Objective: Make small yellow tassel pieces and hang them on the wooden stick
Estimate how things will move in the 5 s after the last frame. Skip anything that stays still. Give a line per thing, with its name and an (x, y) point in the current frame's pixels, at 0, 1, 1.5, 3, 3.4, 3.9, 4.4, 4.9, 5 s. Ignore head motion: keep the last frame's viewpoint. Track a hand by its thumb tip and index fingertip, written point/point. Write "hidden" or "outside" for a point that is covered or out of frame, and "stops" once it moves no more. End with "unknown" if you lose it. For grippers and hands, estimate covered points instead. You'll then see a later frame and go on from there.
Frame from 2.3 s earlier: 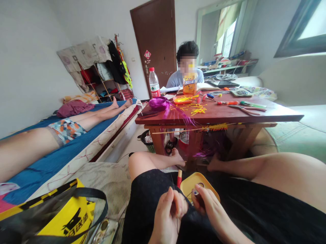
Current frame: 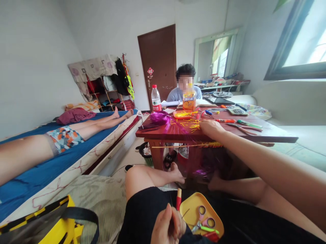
thin dark wire stem: (172, 224) (178, 229) (196, 220) (196, 216) (199, 213) (199, 214) (200, 215) (200, 220) (200, 221)
small yellow tassel piece: (199, 124) (201, 162) (203, 201) (200, 227) (201, 219) (201, 224) stops
left hand: (168, 204)/(176, 234) (170, 200)/(179, 228) (194, 223)/(196, 230) (205, 232)/(203, 243) (200, 227)/(205, 237) (205, 232)/(206, 241) (203, 232)/(204, 239) (199, 233)/(199, 235) (198, 229)/(198, 230)
right hand: (199, 130)/(199, 126) (190, 232)/outside (212, 218)/(206, 225) (196, 226)/(198, 233) (201, 220)/(201, 234) (201, 220)/(202, 235) (200, 220)/(201, 234) (212, 243)/(193, 226) outside/(191, 226)

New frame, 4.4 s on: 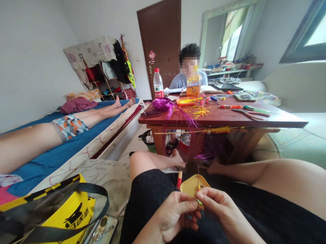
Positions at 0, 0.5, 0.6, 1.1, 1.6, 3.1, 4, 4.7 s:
thin dark wire stem: (198, 190) (198, 193) (198, 194) (198, 198) (193, 194) (191, 179) (190, 176) hidden
small yellow tassel piece: (198, 197) (200, 196) (200, 196) (202, 196) (195, 193) (196, 172) (193, 178) hidden
left hand: (200, 203)/(200, 208) (196, 203)/(196, 205) (195, 200)/(195, 201) (195, 212)/(199, 210) (194, 200)/(196, 200) (193, 180)/(190, 181) (190, 182)/(196, 188) (192, 173)/(194, 177)
right hand: (198, 193)/(197, 205) (207, 211)/(191, 198) (206, 213)/(189, 198) (219, 234)/(198, 226) (198, 193)/(194, 199) (201, 191)/(194, 191) (193, 174)/(195, 180) (194, 170)/(190, 175)

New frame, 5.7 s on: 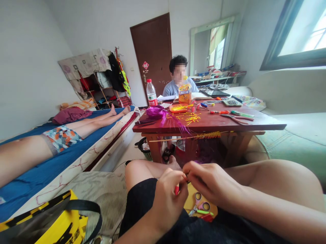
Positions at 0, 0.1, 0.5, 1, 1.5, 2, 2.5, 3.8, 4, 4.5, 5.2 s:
thin dark wire stem: (187, 179) (186, 181) (187, 179) (186, 181) (187, 181) (189, 181) (188, 186) (183, 179) (184, 179) (185, 179) (188, 180)
left hand: (186, 184)/(190, 187) (188, 183)/(188, 187) (188, 184)/(191, 190) (190, 183)/(188, 187) (187, 188)/(192, 192) (186, 189)/(192, 190) (190, 183)/(188, 189) (187, 188)/(192, 193) (186, 193)/(195, 194) (192, 187)/(190, 190) (185, 187)/(190, 191)
right hand: (188, 177)/(186, 183) (192, 188)/(188, 191) (187, 176)/(188, 185) (193, 187)/(189, 191) (182, 175)/(187, 183) (182, 173)/(190, 180) (194, 189)/(189, 192) (186, 177)/(188, 185) (182, 175)/(188, 182) (196, 190)/(189, 195) (192, 186)/(188, 183)

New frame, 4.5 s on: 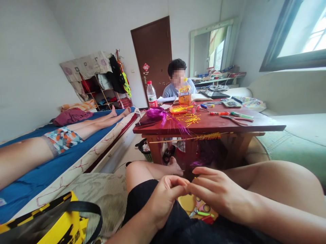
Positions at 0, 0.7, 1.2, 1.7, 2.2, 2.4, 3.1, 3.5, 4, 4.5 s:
thin dark wire stem: (186, 181) (188, 182) (185, 182) (190, 199) (192, 203) (190, 202) (189, 201) (189, 201) (188, 199) (190, 196)
left hand: (192, 189)/(191, 192) (185, 189)/(190, 193) (183, 186)/(187, 189) (188, 199)/(190, 201) (189, 200)/(193, 206) (187, 203)/(190, 208) (186, 204)/(190, 208) (187, 205)/(189, 211) (188, 197)/(187, 198) (191, 195)/(189, 197)
right hand: (196, 192)/(190, 196) (193, 188)/(188, 185) (189, 183)/(188, 190) (189, 199)/(195, 207) (192, 204)/(198, 211) (190, 205)/(197, 212) (189, 205)/(195, 211) (190, 206)/(196, 212) (192, 205)/(195, 213) (193, 197)/(193, 207)

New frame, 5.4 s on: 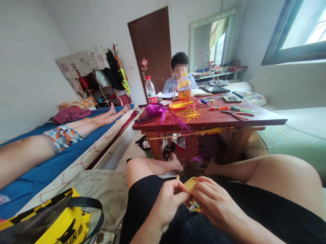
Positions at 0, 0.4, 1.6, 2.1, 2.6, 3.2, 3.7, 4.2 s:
left hand: (193, 196)/(189, 195) (195, 194)/(189, 194) (186, 191)/(191, 201) (184, 188)/(188, 196) (193, 195)/(197, 202) (200, 208)/(202, 217) (189, 188)/(191, 206) (194, 191)/(195, 201)
right hand: (196, 195)/(193, 205) (195, 196)/(192, 206) (190, 192)/(192, 203) (188, 190)/(192, 201) (191, 192)/(192, 203) (193, 194)/(190, 197) (204, 202)/(194, 201) (199, 201)/(192, 203)

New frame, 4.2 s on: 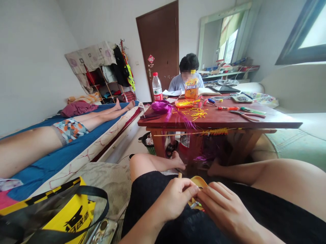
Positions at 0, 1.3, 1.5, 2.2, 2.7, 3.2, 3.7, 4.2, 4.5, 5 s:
thin dark wire stem: (198, 192) (198, 199) (198, 200) (199, 203) (200, 206) (198, 201) (196, 196) (199, 201) (199, 198) (198, 198)
left hand: (198, 187)/(199, 197) (198, 193)/(197, 206) (198, 195)/(197, 207) (197, 203)/(199, 216) (200, 202)/(195, 211) (198, 205)/(201, 217) (198, 195)/(199, 210) (201, 194)/(196, 208) (199, 195)/(200, 209) (199, 195)/(197, 210)
right hand: (204, 197)/(195, 199) (201, 201)/(199, 205) (208, 201)/(198, 200) (199, 202)/(202, 210) (208, 211)/(197, 211) (200, 205)/(204, 212) (201, 206)/(201, 208) (209, 208)/(197, 205) (203, 201)/(202, 209) (200, 203)/(205, 213)

